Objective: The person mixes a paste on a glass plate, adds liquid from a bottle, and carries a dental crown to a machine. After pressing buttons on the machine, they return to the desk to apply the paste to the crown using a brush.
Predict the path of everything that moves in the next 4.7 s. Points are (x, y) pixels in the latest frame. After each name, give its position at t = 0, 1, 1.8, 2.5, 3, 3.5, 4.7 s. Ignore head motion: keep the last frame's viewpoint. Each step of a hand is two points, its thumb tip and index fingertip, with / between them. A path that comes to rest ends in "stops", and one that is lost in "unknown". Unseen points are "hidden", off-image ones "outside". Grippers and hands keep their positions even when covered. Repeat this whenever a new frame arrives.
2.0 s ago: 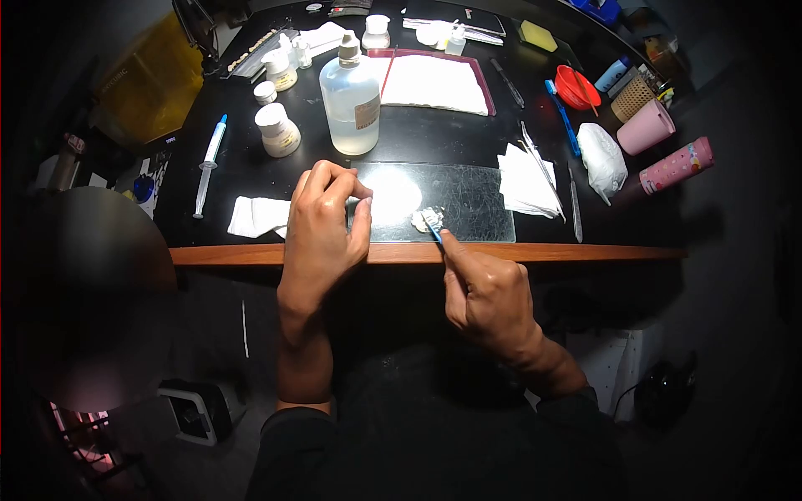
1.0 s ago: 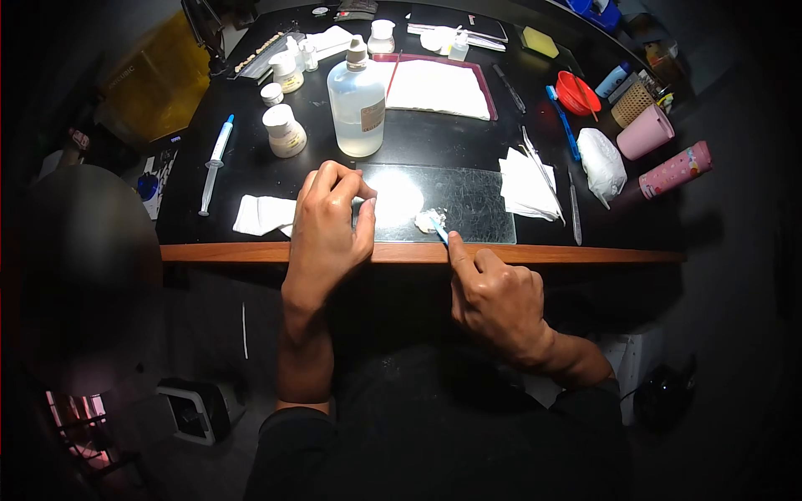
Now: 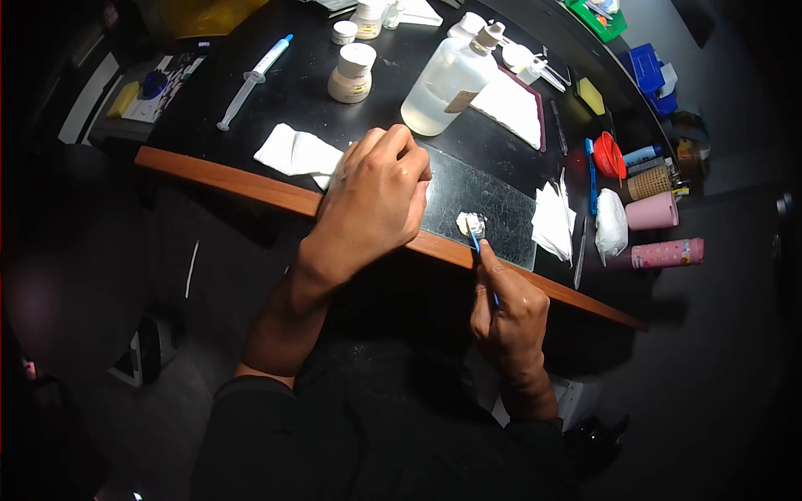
right hand: (483, 273)/(484, 239) (487, 279)/(486, 240) (484, 283)/(486, 246) (485, 278)/(490, 243) (486, 279)/(490, 242) (498, 278)/(500, 243) (495, 280)/(503, 245)

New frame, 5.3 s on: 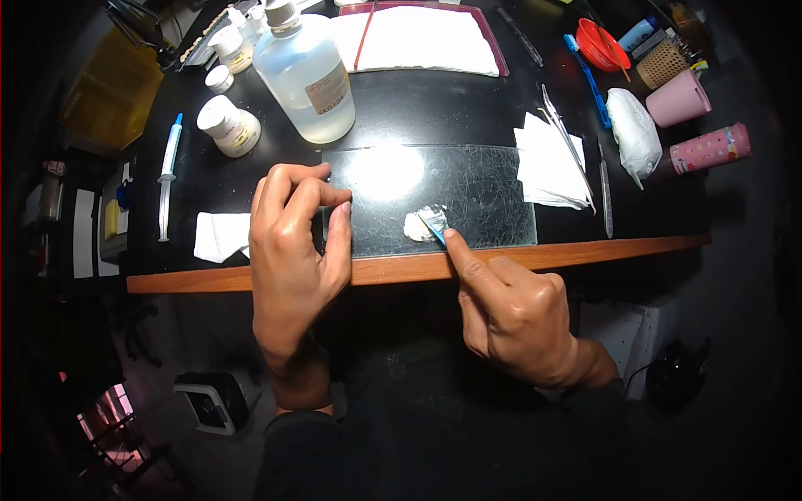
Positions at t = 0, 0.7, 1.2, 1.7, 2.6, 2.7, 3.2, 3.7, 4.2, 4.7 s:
blue mixing spatula: (440, 235) (469, 230) (485, 219) (291, 234) (306, 242) (346, 225) (492, 168) (452, 172) (484, 190) (495, 172)
large translucent dropper bottle: (307, 80) (307, 80) (307, 80) (307, 80) (307, 80) (307, 80) (307, 80) (309, 78) (383, 190) (462, 420)
small white bottle cap: (279, 10) (279, 10) (279, 10) (279, 10) (279, 10) (279, 10) (279, 10) outside (161, 78) outside
folded white tissue: (223, 235) (223, 235) (223, 235) (271, 232) (284, 223) (282, 217) (247, 206) stops
left hand: (332, 205)/(333, 200) (334, 210)/(335, 200) (190, 243)/(174, 229) (239, 247)/(230, 248) (274, 292)/(284, 240) (275, 287)/(280, 234) (247, 157)/(194, 84) (350, 71)/(294, 27) (495, 261)/outside outside/(474, 449)
right hand: (466, 283)/(451, 230) (482, 289)/(466, 234) (503, 276)/(483, 230) (320, 310)/(297, 259) (365, 321)/(344, 282) (427, 316)/(401, 277) (560, 208)/(555, 172) (518, 205)/(521, 195) (517, 287)/(562, 224) (458, 452)/(447, 393)

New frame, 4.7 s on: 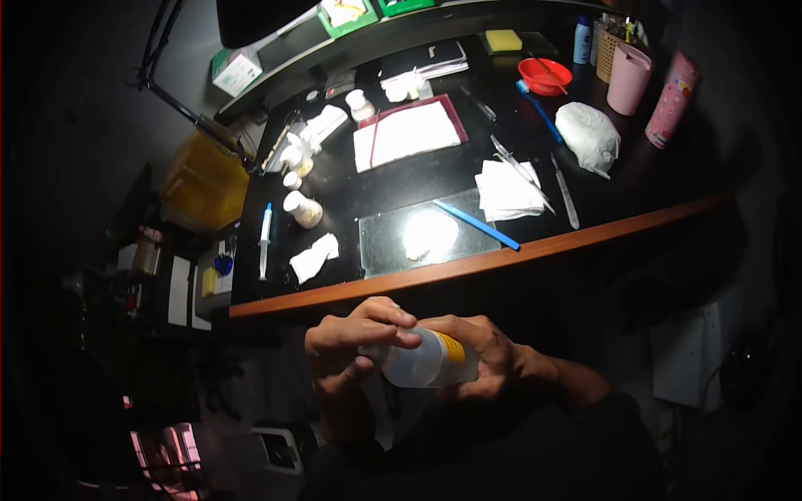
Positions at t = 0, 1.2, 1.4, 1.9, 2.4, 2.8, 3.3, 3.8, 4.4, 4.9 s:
large translucent dropper bottle: (429, 358) (489, 231) (469, 226) (460, 226) (459, 222) (456, 291) (466, 322) (460, 336) (471, 342) (466, 359)
small white bottle cap: (371, 349) (346, 242) (352, 247) (354, 248) (353, 247) (336, 275) (383, 319) (395, 325) (439, 308) (425, 339)
left hand: (368, 376)/(391, 325) (365, 237)/(353, 237) (369, 241)/(358, 240) (371, 244)/(359, 241) (370, 244)/(357, 240) (344, 285)/(343, 267) (395, 320)/(392, 293) (410, 325)/(395, 288) (434, 305)/(444, 262) (431, 343)/(438, 311)
right hand: (437, 399)/(411, 331) (507, 248)/(464, 204) (481, 234)/(442, 200) (478, 233)/(428, 205) (482, 230)/(430, 197) (449, 322)/(435, 256) (458, 355)/(450, 295) (458, 370)/(454, 311) (500, 348)/(451, 343) (487, 378)/(443, 353)

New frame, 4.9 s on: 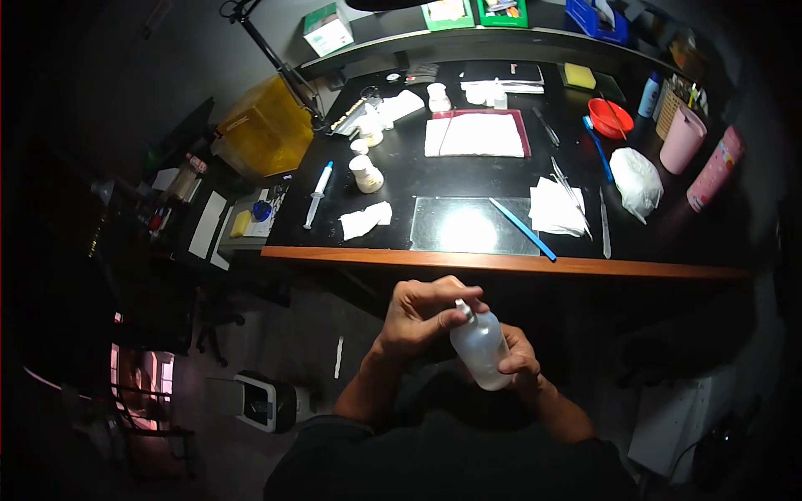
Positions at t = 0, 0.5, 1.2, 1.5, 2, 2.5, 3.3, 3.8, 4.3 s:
large translucent dropper bottle: (482, 349) (479, 351) (477, 356) (484, 344) (393, 156) (389, 132) stops
small white bottle cap: (464, 308) (451, 315) (448, 322) (469, 297) (373, 108) (374, 98) stops
left hand: (467, 314)/(479, 289) (459, 322)/(476, 280) (462, 335)/(462, 314) (485, 364)/(483, 300) (414, 164)/(378, 114) (404, 131)/(358, 87) (304, 200)/(320, 212) (311, 200)/(331, 222) (328, 207)/(329, 222)
right hand: (501, 367)/(464, 337) (493, 373)/(460, 340) (490, 378)/(460, 342) (497, 367)/(472, 325) (478, 349)/(480, 322) (488, 348)/(487, 334) (625, 226)/(628, 240) (620, 214)/(625, 231) (568, 187)/(582, 204)

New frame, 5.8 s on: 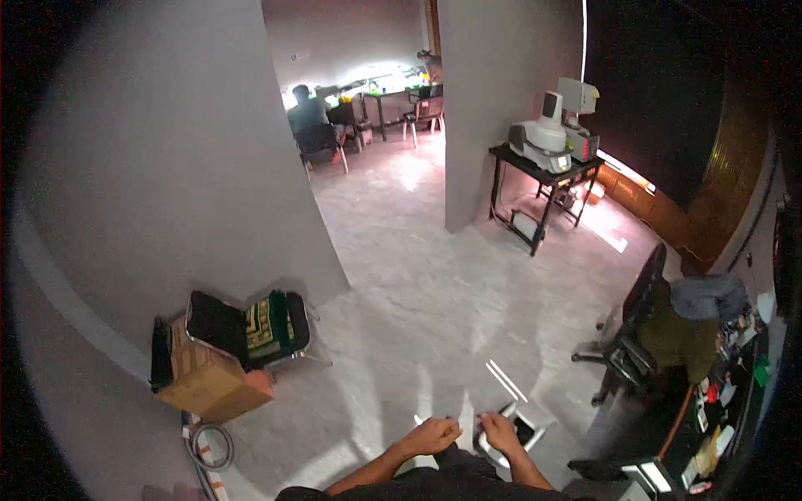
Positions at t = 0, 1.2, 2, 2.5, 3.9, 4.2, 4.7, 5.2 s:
left hand: (460, 433)/(450, 437) (449, 233)/(449, 237) (522, 253)/(520, 255) (543, 221)/(541, 223) (579, 220)/(579, 224) (586, 211)/(583, 213) (587, 218)/(585, 221) (584, 216)/(582, 220)
right hand: (483, 416)/(480, 419) (550, 226)/(552, 231) (588, 173)/(592, 178) (595, 154)/(594, 156) (590, 136)/(588, 134) (590, 136)/(588, 134) (591, 135)/(591, 135) (587, 135)/(591, 127)

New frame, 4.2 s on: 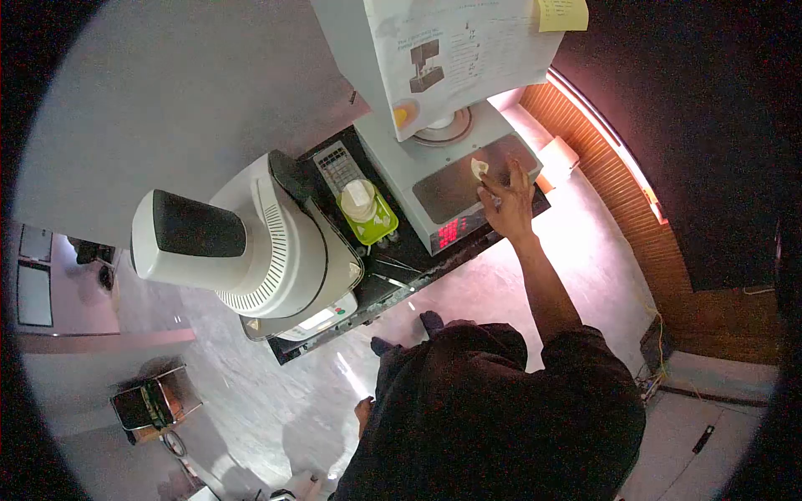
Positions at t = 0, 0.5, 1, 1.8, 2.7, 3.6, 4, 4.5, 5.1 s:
dental crown on small white holder: (479, 168) (479, 168) (479, 168) (478, 169) (477, 169) (474, 169) (473, 169) (464, 177) (463, 183)
right hand: (482, 191)/(484, 176) (492, 187)/(495, 181) (476, 178)/(508, 145) (477, 179)/(505, 143) (475, 178)/(504, 142) (472, 179)/(500, 142) (472, 179)/(500, 142) (466, 186)/(486, 145) (465, 191)/(484, 149)

